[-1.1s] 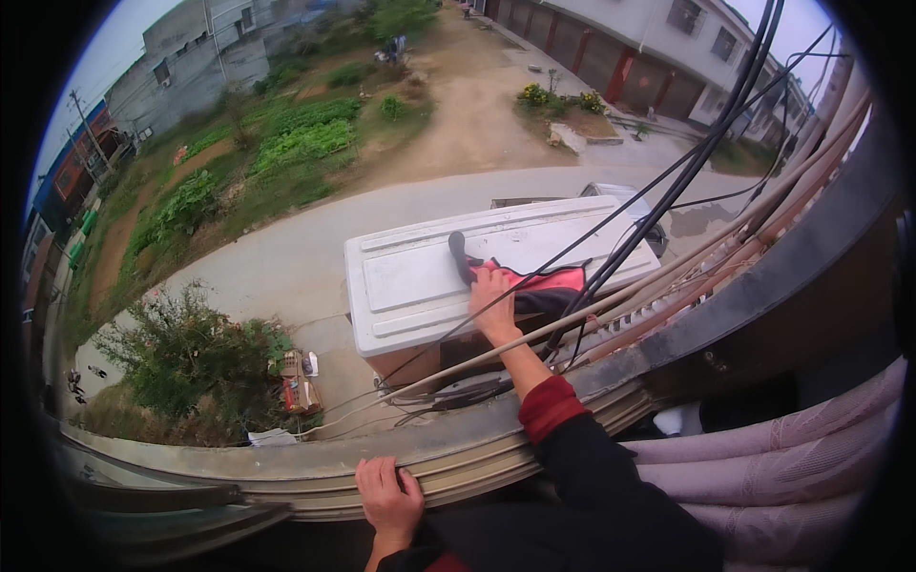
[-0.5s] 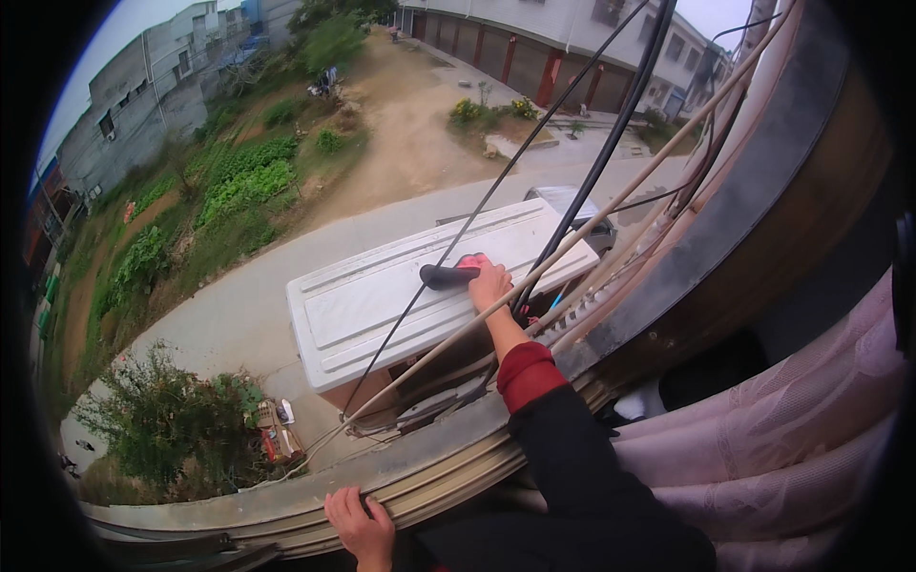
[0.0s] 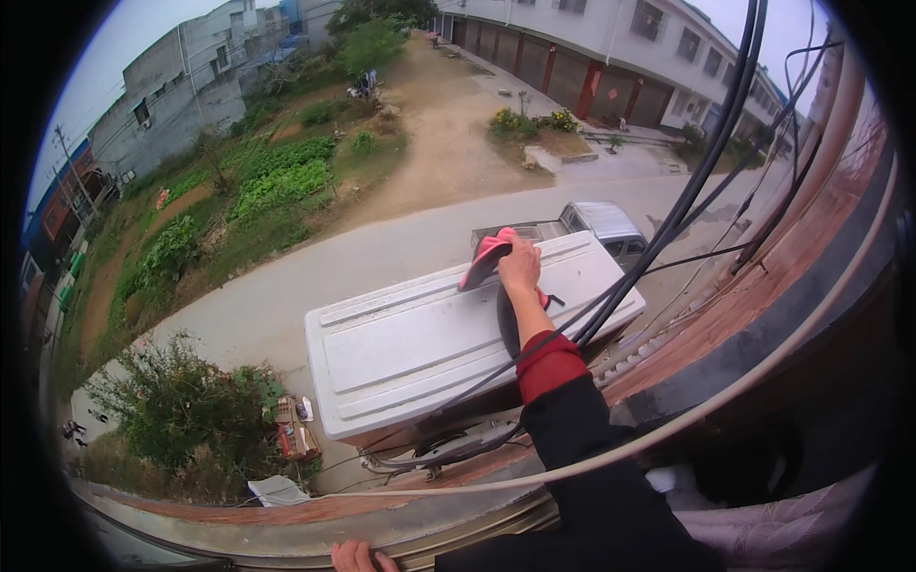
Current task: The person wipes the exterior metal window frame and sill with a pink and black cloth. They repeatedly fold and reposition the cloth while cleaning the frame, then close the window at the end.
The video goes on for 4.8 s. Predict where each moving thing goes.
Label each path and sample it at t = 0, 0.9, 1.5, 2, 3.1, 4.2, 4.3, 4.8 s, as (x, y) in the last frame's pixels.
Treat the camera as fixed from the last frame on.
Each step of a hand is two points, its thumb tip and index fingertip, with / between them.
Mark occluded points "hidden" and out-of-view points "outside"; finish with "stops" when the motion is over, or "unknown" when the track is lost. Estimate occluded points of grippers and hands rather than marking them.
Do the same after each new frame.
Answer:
pink and black cloth: (494, 272) (407, 403) (477, 481) (387, 495) outside (524, 564) (564, 534) (607, 508)
left hand: (378, 553)/(366, 541) (396, 540)/(378, 530) (395, 558)/(383, 550) outside outside outside/(508, 562) (550, 561)/(543, 532) (599, 521)/(588, 499)
right hand: (511, 256)/(508, 239) (429, 373)/(406, 387) (477, 470)/(467, 457) (410, 481)/(387, 463) outside/(232, 558) outside/(662, 571) outside outside

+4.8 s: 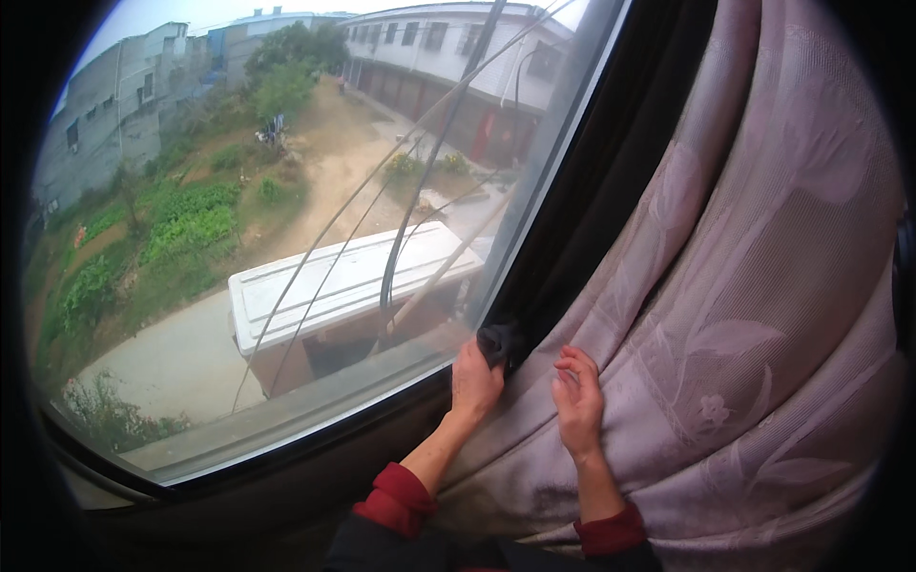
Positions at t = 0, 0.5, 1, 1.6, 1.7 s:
pink and black cloth: (499, 343) (476, 402) (330, 540) outside outside
mauve patterned curtain: (751, 315) (751, 315) (751, 315) outside outside
left hand: (499, 358)/(482, 337) (480, 423)/(464, 402) (329, 540)/(335, 532) (291, 569)/(297, 571) (298, 571)/(303, 571)
right hand: (554, 384)/(556, 365) (519, 367)/(511, 359) (403, 491)/(396, 489) outside outside

